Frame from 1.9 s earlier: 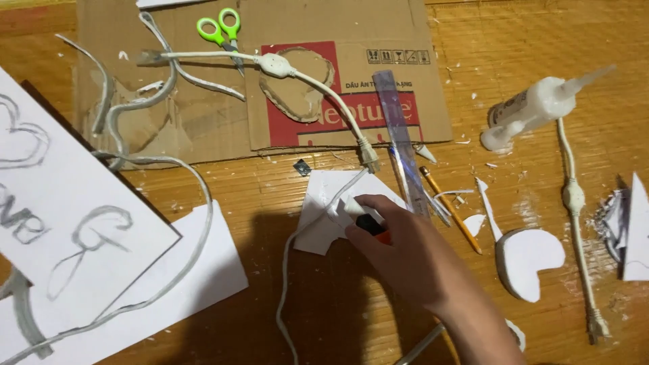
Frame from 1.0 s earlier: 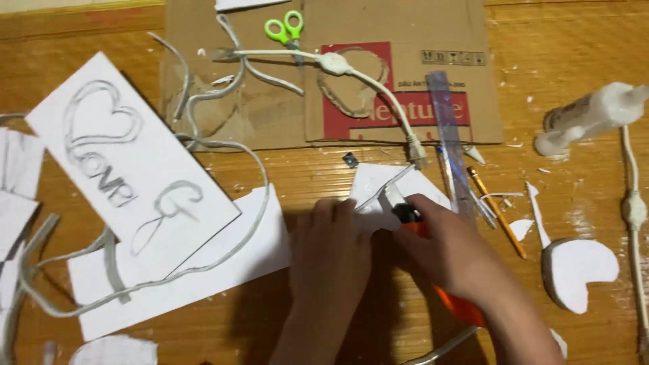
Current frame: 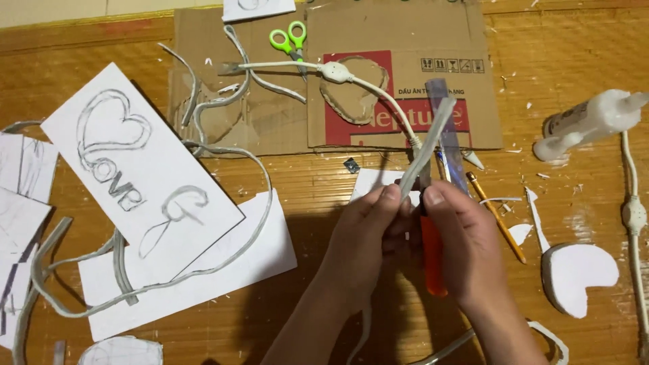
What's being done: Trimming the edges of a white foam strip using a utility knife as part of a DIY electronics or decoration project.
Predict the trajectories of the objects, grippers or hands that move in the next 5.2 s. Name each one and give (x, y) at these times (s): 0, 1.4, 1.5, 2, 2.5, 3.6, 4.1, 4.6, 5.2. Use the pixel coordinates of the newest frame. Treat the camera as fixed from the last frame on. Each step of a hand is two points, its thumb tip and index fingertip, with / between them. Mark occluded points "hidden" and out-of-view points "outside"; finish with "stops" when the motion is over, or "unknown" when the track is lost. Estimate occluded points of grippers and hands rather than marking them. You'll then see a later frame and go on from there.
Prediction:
orange utility knife: (431, 238) (421, 227) (422, 227) (419, 219) (415, 243) (461, 243) (410, 228) (414, 225) (414, 225)
long white flexible strip: (398, 199) (396, 202) (397, 202) (398, 194) (390, 200) (420, 226) (388, 201) (396, 199) (396, 195)
left hand: (390, 190)/(407, 216) (380, 188)/(392, 227) (382, 189)/(398, 224) (383, 184)/(382, 239) (371, 175)/(387, 220) (404, 220)/(422, 250) (386, 194)/(405, 179) (390, 201)/(411, 182) (392, 203)/(407, 181)
right hand: (434, 195)/(409, 211) (406, 219)/(393, 199) (405, 219)/(389, 205) (409, 214)/(404, 190) (408, 219)/(386, 204) (451, 208)/(435, 196) (405, 212)/(393, 239) (410, 212)/(384, 206) (411, 209)/(389, 207)

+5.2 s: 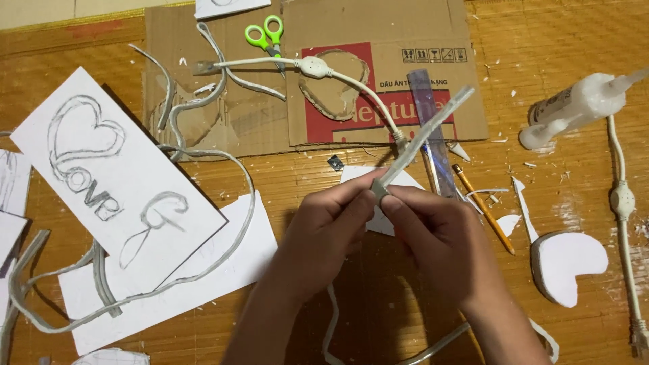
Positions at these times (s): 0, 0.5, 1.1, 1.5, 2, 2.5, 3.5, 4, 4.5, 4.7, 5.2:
left hand: (370, 200)/(388, 176) (376, 206)/(390, 175) (377, 204)/(389, 176) (376, 202)/(389, 174) (377, 197)/(377, 193) (377, 200)/(384, 184) (376, 198)/(380, 190) stops
right hand: (393, 206)/(371, 203) (397, 204)/(374, 204) (398, 201)/(377, 213) (398, 200)/(382, 218) (402, 198)/(397, 231) (399, 201)/(381, 217) (399, 201)/(385, 223) (397, 202)/(381, 220) (398, 203)/(382, 220) (396, 203)/(383, 222) (396, 204)/(383, 225)

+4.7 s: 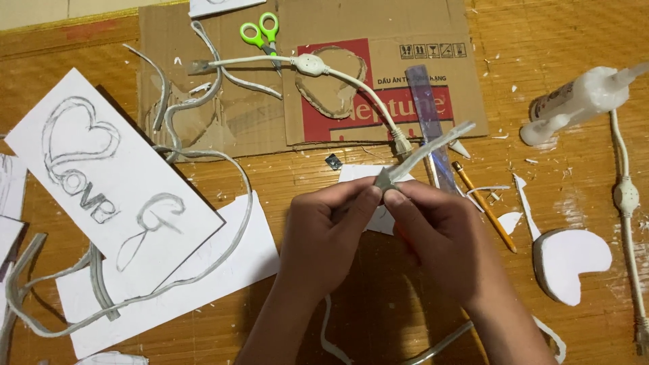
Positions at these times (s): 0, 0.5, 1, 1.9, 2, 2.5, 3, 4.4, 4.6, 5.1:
orange utility knife: (402, 229) (401, 230) (402, 230) (401, 226) (401, 226) (402, 230) (405, 231) (452, 231) (459, 230) (448, 226)
long white flexible strip: (382, 182) (382, 182) (382, 183) (382, 182) (382, 182) (384, 185) (385, 185) (410, 197) (416, 204) (410, 196)
left hand: (372, 198)/(376, 186) (373, 198)/(374, 186) (372, 200)/(374, 188) (374, 197)/(372, 188) (374, 197)/(372, 190) (376, 198)/(377, 192) (377, 198)/(380, 195) (399, 218)/(399, 203) (410, 227)/(425, 229) (400, 226)/(420, 209)
right hand: (394, 200)/(381, 221) (394, 202)/(382, 224) (394, 202)/(380, 220) (394, 200)/(379, 216) (395, 200)/(382, 220) (397, 200)/(389, 228) (398, 200)/(383, 222) (439, 182)/(429, 167) (449, 182)/(431, 163) (437, 179)/(434, 151)

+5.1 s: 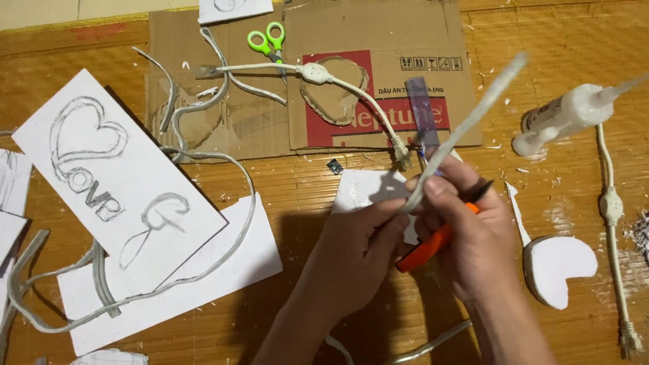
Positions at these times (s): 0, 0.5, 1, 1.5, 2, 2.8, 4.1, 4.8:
orange utility knife: (446, 232) (442, 232) (448, 235) (448, 237) (447, 233) (410, 225) stops
long white flexible strip: (411, 203) (405, 199) (409, 203) (409, 205) (401, 197) (389, 199) stops
left hand: (401, 231)/(420, 215) (391, 222)/(405, 198) (406, 217)/(407, 222) (395, 214)/(411, 244) (388, 216)/(407, 187) (384, 227)/(410, 198) (385, 224)/(396, 218) (387, 224)/(406, 188)
right hand: (437, 187)/(433, 161) (424, 197)/(425, 158) (433, 198)/(431, 157) (430, 201)/(423, 170) (436, 186)/(428, 179) (397, 226)/(383, 223) (400, 228)/(381, 219) (401, 228)/(385, 217)

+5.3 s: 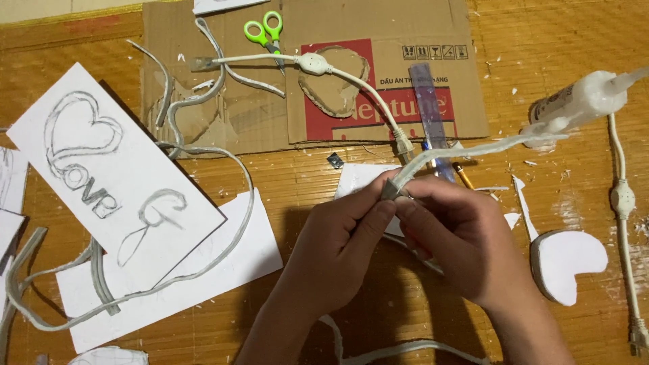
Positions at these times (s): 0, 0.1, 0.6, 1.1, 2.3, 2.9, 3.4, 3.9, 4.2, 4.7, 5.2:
orange utility knife: (411, 217) (411, 217) (410, 218) (409, 221) (410, 231) stops

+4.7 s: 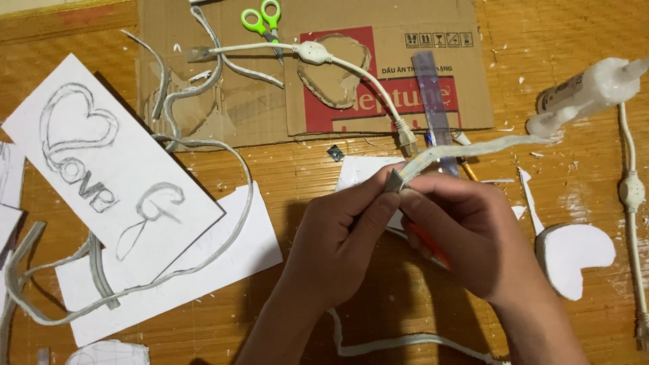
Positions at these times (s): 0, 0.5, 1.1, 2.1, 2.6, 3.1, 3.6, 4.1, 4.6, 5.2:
right hand: (406, 203)/(387, 205) (406, 200)/(388, 208) (404, 200)/(388, 212) (403, 199)/(388, 214) (404, 198)/(388, 213) (402, 196)/(386, 211) (400, 195)/(384, 202) (400, 192)/(385, 200) (403, 197)/(383, 191) (402, 199)/(391, 216)

